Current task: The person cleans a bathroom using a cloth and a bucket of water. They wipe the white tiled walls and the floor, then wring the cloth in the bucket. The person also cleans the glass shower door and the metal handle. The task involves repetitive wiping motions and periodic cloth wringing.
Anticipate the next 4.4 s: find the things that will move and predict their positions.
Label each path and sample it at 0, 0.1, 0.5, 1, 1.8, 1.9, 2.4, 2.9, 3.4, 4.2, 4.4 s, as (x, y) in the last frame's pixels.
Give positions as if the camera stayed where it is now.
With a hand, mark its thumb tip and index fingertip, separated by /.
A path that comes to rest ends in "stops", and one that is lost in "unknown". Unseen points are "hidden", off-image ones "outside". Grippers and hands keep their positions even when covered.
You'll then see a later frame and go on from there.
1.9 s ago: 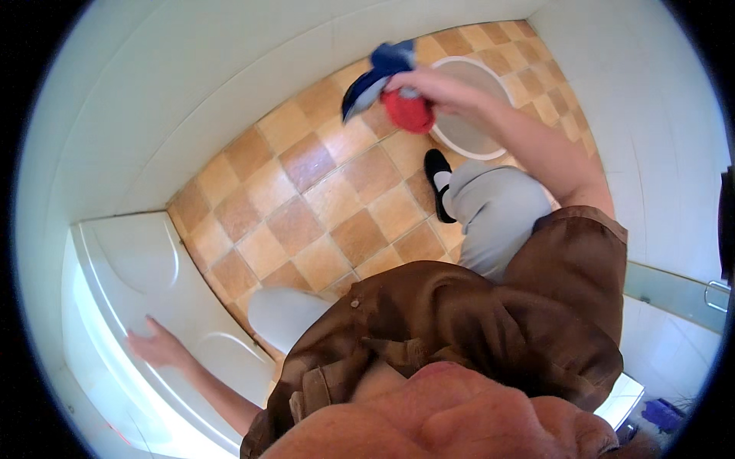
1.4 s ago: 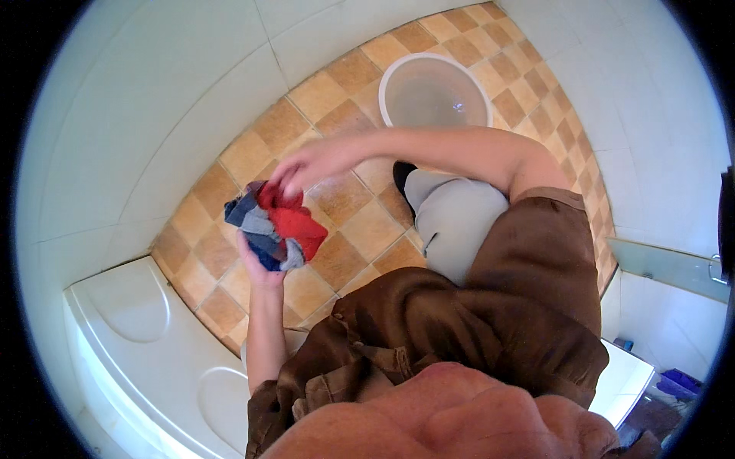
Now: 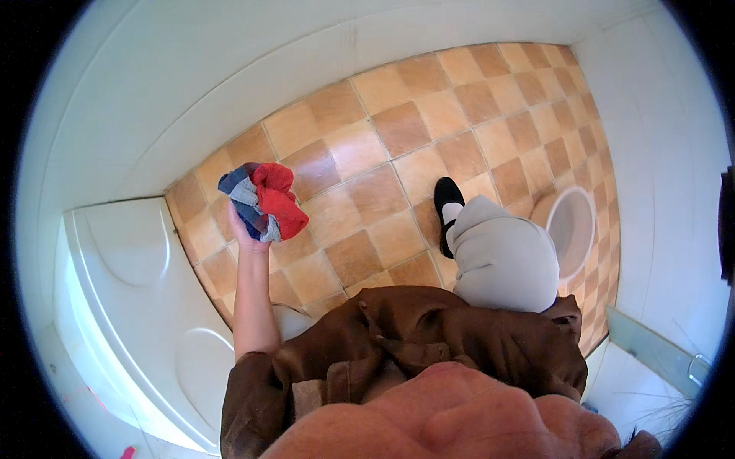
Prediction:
red, grey and navy cloth: (263, 202) (263, 205) (266, 192) (281, 181) (243, 140) (241, 143) (255, 130) (148, 14) (170, 69) outside outside
round plastic water bucket with white rim: (566, 233) (570, 250) hidden hidden hidden hidden hidden hidden hidden hidden hidden
left hand: (230, 196)/(249, 177) (234, 196)/(253, 178) (233, 193)/(251, 174) (247, 183)/(266, 164) (247, 220)/(235, 208) (254, 203)/(223, 194) (209, 135)/(217, 137) unknown
right hand: (528, 224)/(533, 220) (531, 225)/(537, 221) (545, 196)/(554, 192) (312, 156)/(313, 139) (231, 104)/(214, 92) (230, 128)/(208, 118) (270, 101)/(253, 93) (355, 22)/(342, 18) (364, 17)/(354, 16) (395, 66)/(387, 65) (406, 150)/(394, 143)

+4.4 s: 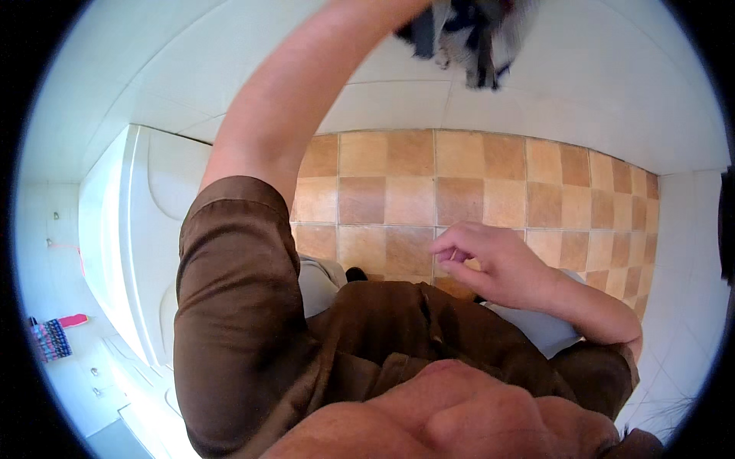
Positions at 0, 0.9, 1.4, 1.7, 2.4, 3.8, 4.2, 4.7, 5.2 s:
red, grey and navy cloth: (473, 34) (413, 112) (537, 59) (457, 98) (514, 65) (462, 120) (346, 137) (514, 165) (576, 148)
left hand: outside (421, 112)/(440, 112) (579, 52)/(594, 42) (473, 109)/(491, 108) (523, 60)/(557, 63) (462, 114)/(473, 112) (361, 130)/(364, 122) (517, 155)/(512, 149) outside
right hand: (453, 259)/(446, 247) (505, 290)/(505, 279) (489, 273)/(489, 266) (501, 285)/(499, 277) (535, 268)/(526, 257) (558, 273)/(553, 266) (549, 264)/(541, 251) (532, 161)/(508, 154) (587, 142)/(582, 138)

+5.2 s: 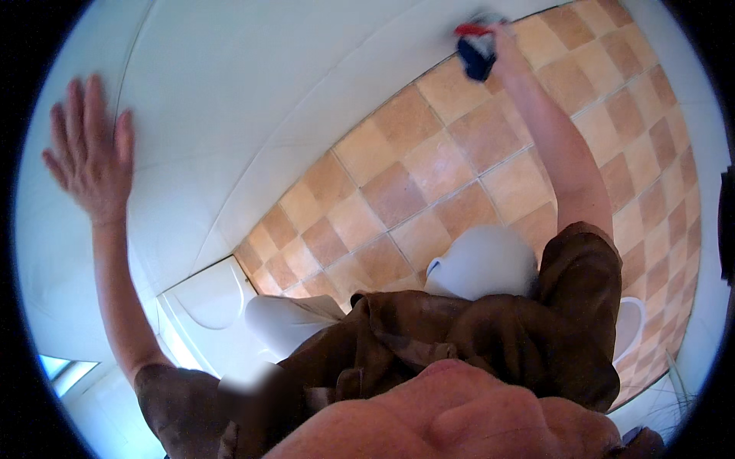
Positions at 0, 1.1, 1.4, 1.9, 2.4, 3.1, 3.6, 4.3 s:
red, grey and navy cloth: (479, 45) outside outside outside hidden hidden hidden hidden
left hand: (134, 110)/(101, 76) (127, 138)/(92, 112) (128, 134)/(99, 107) (111, 135)/(83, 110) (106, 123)/(87, 97) unknown
right hand: (483, 27)/(478, 25) outside outside unknown

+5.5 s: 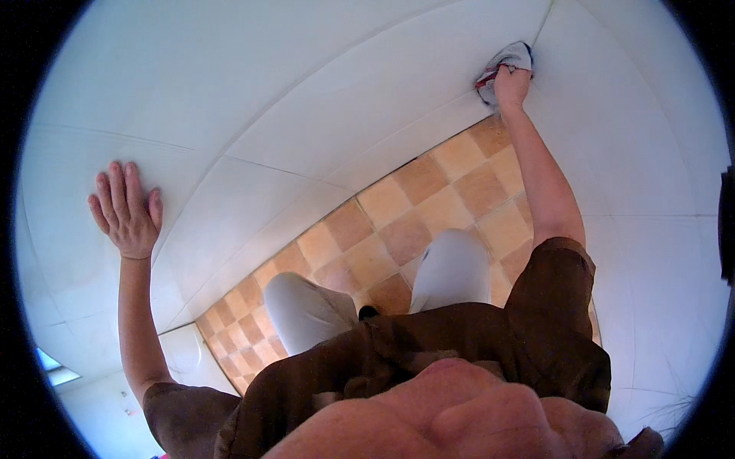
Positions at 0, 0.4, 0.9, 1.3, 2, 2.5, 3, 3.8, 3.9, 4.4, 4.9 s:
red, grey and navy cloth: (505, 72) (389, 39) outside outside outside (560, 1) (528, 11) (462, 41) (353, 83) (485, 16) outside
left hand: (152, 188)/(129, 160) (156, 178)/(138, 152) (158, 183)/(130, 160) (152, 174)/(127, 156) (189, 142)/(162, 113) (194, 126)/(165, 100) (192, 129)/(162, 104) (207, 131)/(173, 108) (218, 135)/(180, 114) (216, 212)/(179, 211) (215, 222)/(181, 224)
right hand: (504, 59)/(512, 52) (396, 57)/(401, 26) outside outside outside outside unknown

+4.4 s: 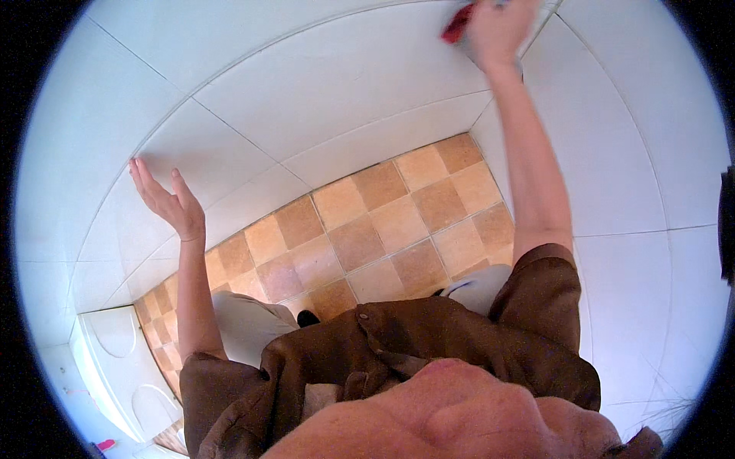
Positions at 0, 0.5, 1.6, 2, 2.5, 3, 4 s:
red, grey and navy cloth: (477, 30) (490, 15) (321, 146) (336, 132) (251, 155) (230, 170) (329, 158)
left hand: (175, 166)/(140, 154) (171, 179)/(138, 173) (172, 190)/(145, 180) (175, 184)/(146, 177) (166, 189)/(140, 179) stops
right hand: outside outside (334, 132)/(333, 113) (342, 120)/(353, 106) (261, 164)/(244, 154) (246, 199)/(231, 194) (330, 164)/(325, 153)

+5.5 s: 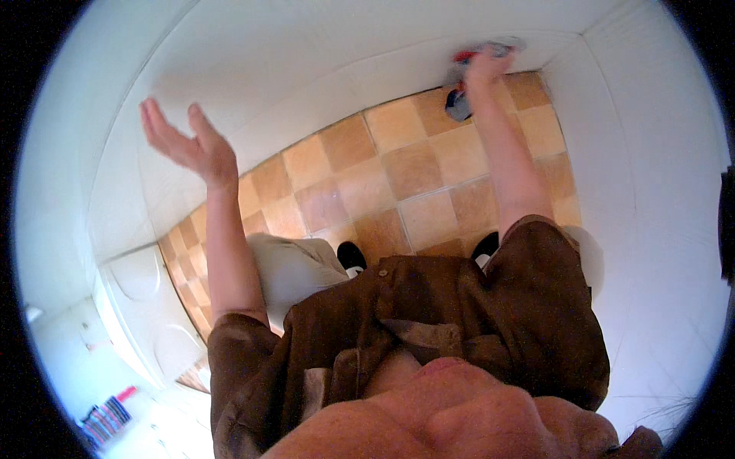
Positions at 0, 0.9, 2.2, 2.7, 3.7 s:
red, grey and navy cloth: (477, 71) (481, 80) (504, 78) (501, 61) (448, 100)
right hand: (479, 47)/(498, 49) (486, 67)/(491, 72) (522, 53)/(532, 55) (518, 47)/(531, 50) (444, 81)/(447, 84)

